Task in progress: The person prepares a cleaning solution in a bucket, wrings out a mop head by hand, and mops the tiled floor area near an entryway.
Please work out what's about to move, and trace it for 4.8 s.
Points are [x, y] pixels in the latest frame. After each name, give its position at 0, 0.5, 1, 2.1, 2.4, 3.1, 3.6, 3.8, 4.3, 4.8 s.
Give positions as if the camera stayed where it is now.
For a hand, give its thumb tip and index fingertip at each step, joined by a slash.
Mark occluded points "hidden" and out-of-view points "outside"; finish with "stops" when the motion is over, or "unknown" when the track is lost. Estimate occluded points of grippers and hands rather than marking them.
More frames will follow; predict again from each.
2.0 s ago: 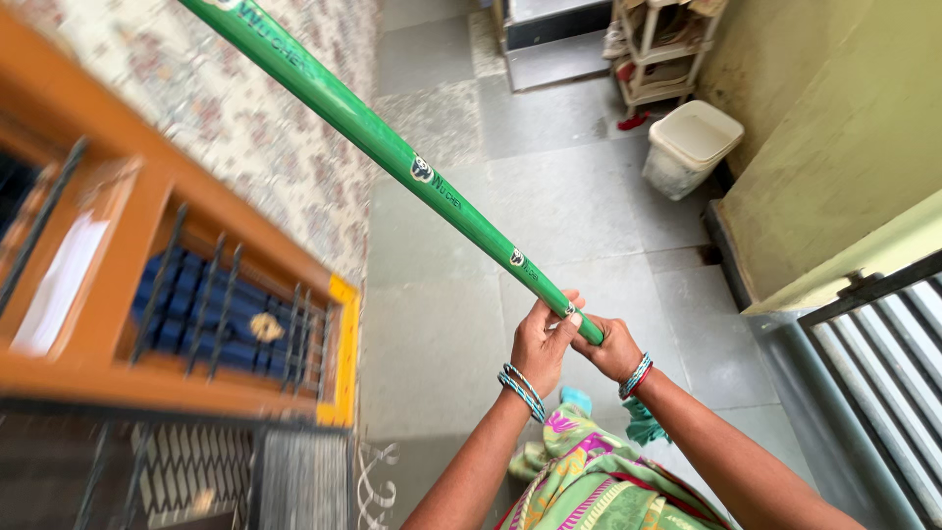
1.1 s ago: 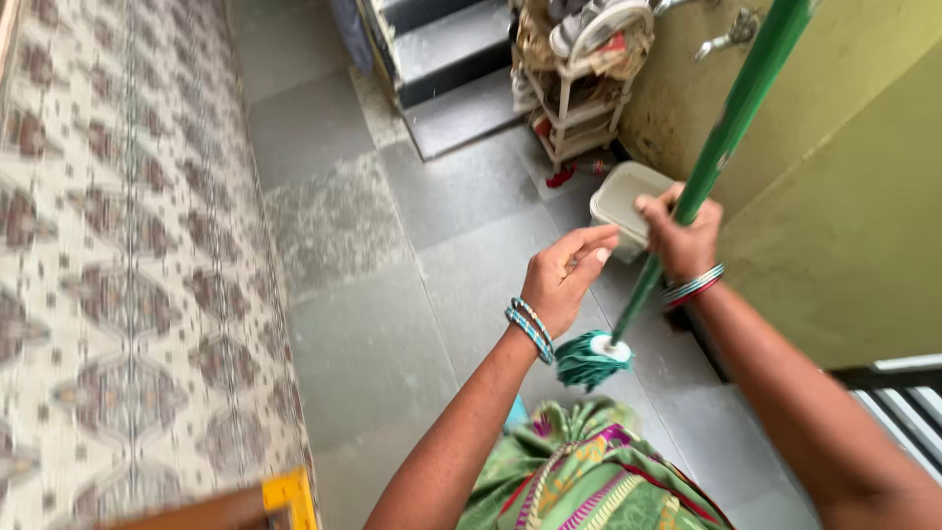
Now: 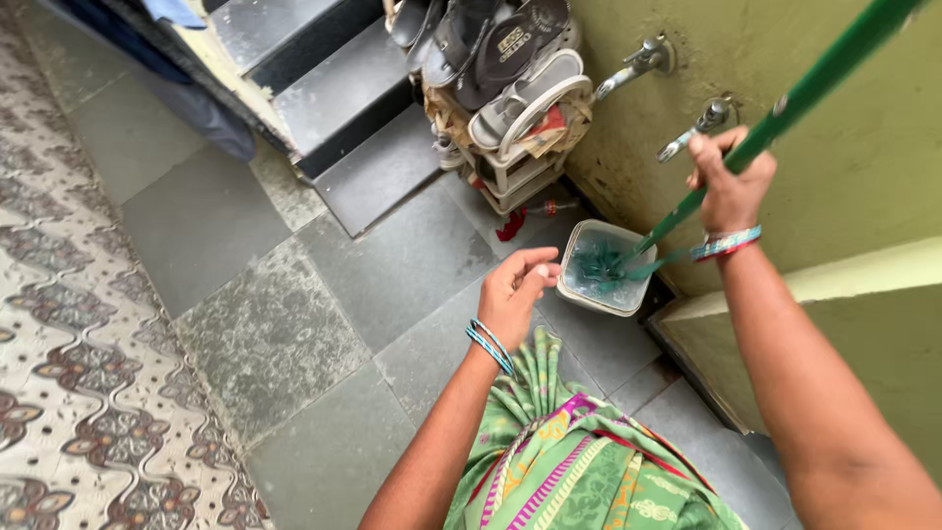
green-handled mop with teal head: [724, 169] [703, 203] [774, 157] [681, 195] [712, 187] [762, 256] stops
red cloth: [511, 225] [511, 225] [511, 225] [511, 225] [511, 225] [511, 225] [511, 225] [511, 225] [511, 225] [560, 184]
left hand: [543, 268]/[552, 251] [531, 234]/[541, 225] [535, 215]/[546, 205] [549, 248]/[558, 239] [537, 254]/[545, 245] [555, 230]/[560, 206] [546, 245]/[545, 218] [541, 244]/[538, 217] [532, 228]/[528, 207] [528, 225]/[524, 207]
right hand: [697, 136]/[708, 157] [649, 180]/[658, 195] outside/[834, 32] [629, 179]/[642, 188] [678, 166]/[698, 169] [618, 207]/[641, 195] [552, 219]/[566, 205] [545, 223]/[554, 206] [533, 220]/[536, 201] [546, 214]/[548, 191]

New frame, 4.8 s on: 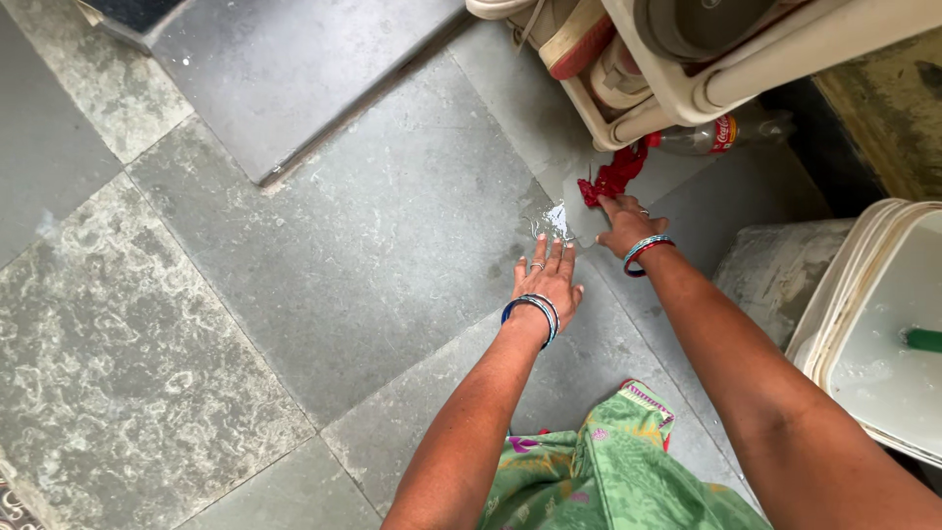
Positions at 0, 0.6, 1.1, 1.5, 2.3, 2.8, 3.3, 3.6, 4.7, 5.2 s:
red cloth: [615, 172] [580, 267] [592, 280] [585, 291] [582, 287] [611, 324] [589, 361] [664, 366] [688, 302] [877, 411]
clear plastic bottle with red cap and label: [718, 134] [718, 134] [687, 209] [614, 344] [621, 365] [744, 450] outside outside [843, 126] [843, 126]
left hand: [578, 287]/[568, 244] [579, 276]/[581, 270] [588, 257]/[589, 270] [579, 273]/[582, 289] [564, 265]/[584, 265] [575, 304]/[604, 292] [547, 339]/[587, 324] [630, 334]/[673, 322] [637, 240]/[673, 241] [803, 375]/[756, 321]
right hand: [598, 242]/[603, 197] [633, 243]/[621, 222] [687, 250]/[662, 217] [622, 322]/[635, 275] [618, 396]/[608, 346] [682, 434]/[686, 352] outside [919, 187]/[906, 85] [894, 353]/[886, 325] outside

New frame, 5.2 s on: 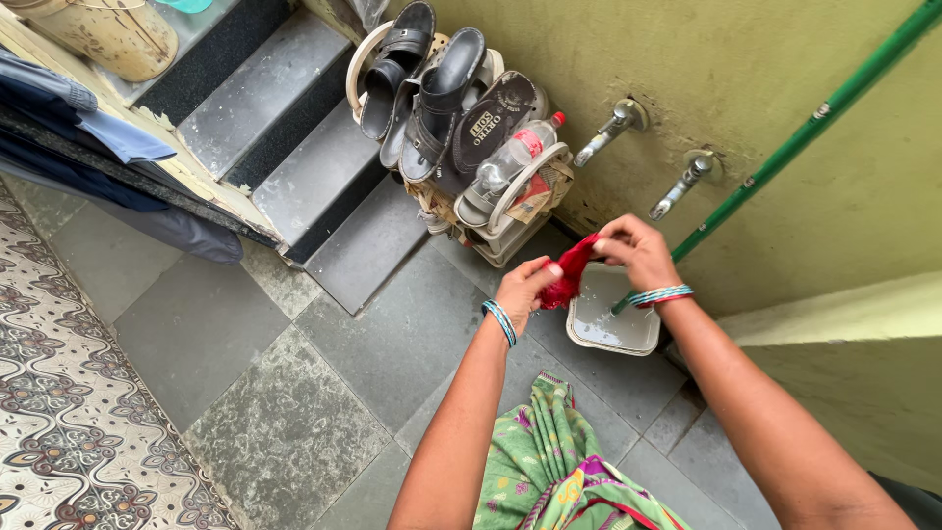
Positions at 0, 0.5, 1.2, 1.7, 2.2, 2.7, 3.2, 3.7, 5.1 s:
green-handled mop with teal head: [754, 181] [754, 181] [754, 181] [754, 181] [754, 181] [754, 181] [769, 204] [800, 183] [516, 417]
red cloth: [568, 271] [634, 270] [764, 267] outside outside outside outside hidden hidden
left hand: [554, 270]/[550, 262] [565, 296]/[571, 279] [639, 269]/[634, 267] [852, 176]/[851, 140] [767, 255]/[772, 241] [702, 277]/[696, 273] [674, 278]/[658, 289] [626, 289]/[624, 275] [601, 385]/[593, 363]
right hand: [601, 243]/[603, 237] [691, 227]/[696, 222] [880, 203]/[894, 186] outside unknown

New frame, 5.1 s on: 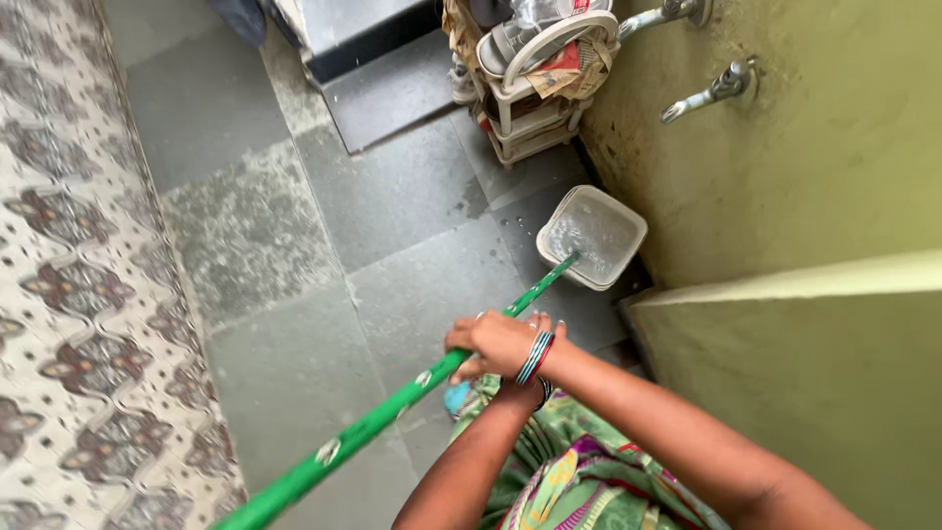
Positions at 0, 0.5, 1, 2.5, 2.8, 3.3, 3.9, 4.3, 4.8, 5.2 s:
green-handled mop with teal head: [464, 353] [514, 356] [575, 400] [549, 345] [563, 336] [569, 381] [623, 405] [659, 443] [642, 455] [654, 472]
left hand: [556, 343]/[554, 320] [537, 337]/[533, 331] [593, 373]/[575, 365] [566, 257]/[549, 253] [581, 281]/[573, 285] [592, 316]/[579, 298] [582, 266]/[614, 284] [608, 273]/[623, 271] [606, 302]/[619, 295] [631, 331]/[614, 309]
right hand: [458, 381]/[459, 354] [519, 333]/[515, 323] [609, 353]/[607, 351] [552, 293]/[546, 296] [566, 312]/[559, 315] [589, 279]/[578, 290] [611, 323]/[605, 329] [651, 363]/[637, 379] [650, 298]/[609, 297] [657, 250]/[631, 246]

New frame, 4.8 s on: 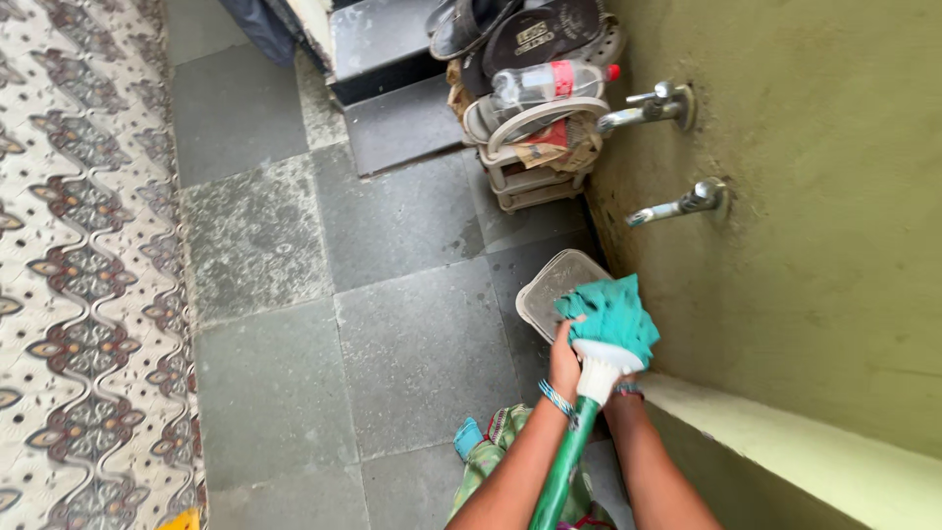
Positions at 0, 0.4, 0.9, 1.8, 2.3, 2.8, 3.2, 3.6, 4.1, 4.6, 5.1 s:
green-handled mop with teal head: [564, 468] [566, 480] [584, 471] [571, 474] [570, 481] [562, 466] [558, 456] [522, 453] [521, 480] [501, 513] outside
left hand: [572, 320]/[588, 316] [582, 349]/[576, 327] [653, 330]/[575, 277] [612, 327]/[598, 307] [612, 321]/[613, 310] [593, 287]/[571, 288] [586, 278]/[571, 276] [534, 257]/[534, 254] [532, 302]/[543, 303] [504, 515]/[498, 476] outside
right hand: [623, 323]/[584, 317] [631, 276]/[611, 269] [629, 270]/[632, 264] [620, 268]/[614, 260] [620, 255]/[605, 254] [590, 262]/[601, 266] [597, 243]/[601, 235] [614, 277]/[606, 276] [556, 351]/[538, 362] [540, 374]/[538, 380] [496, 388]/[495, 397]

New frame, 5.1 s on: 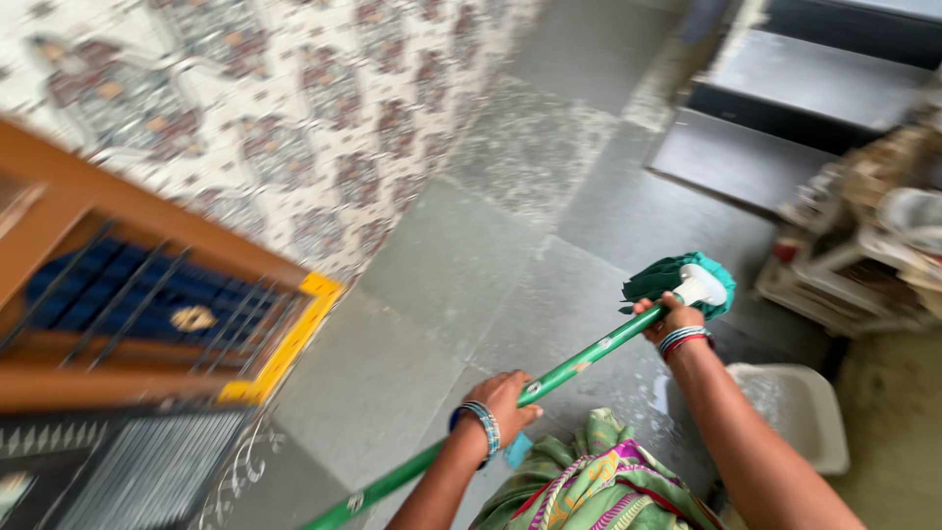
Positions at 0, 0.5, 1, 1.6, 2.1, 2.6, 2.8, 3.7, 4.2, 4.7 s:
green-handled mop with teal head: [515, 400] [353, 424] [332, 383] [404, 219] [385, 237] [342, 252] [362, 231] [347, 294] [260, 385] outside
left hand: [536, 411]/[523, 385] [327, 464]/[324, 450] [373, 340]/[373, 339] [433, 236]/[424, 239] [350, 204]/[292, 182] [259, 237]/[273, 261] [297, 230]/[308, 248] [316, 352]/[310, 371] [140, 509]/outside outside
right hand: [666, 291]/[658, 297] [509, 251]/[505, 237] [447, 284]/[436, 280] [423, 254]/[418, 228] [417, 256]/[402, 239] [390, 231]/[382, 227] [395, 197]/[383, 199] [361, 257]/[362, 246] [321, 333]/[306, 322] outside

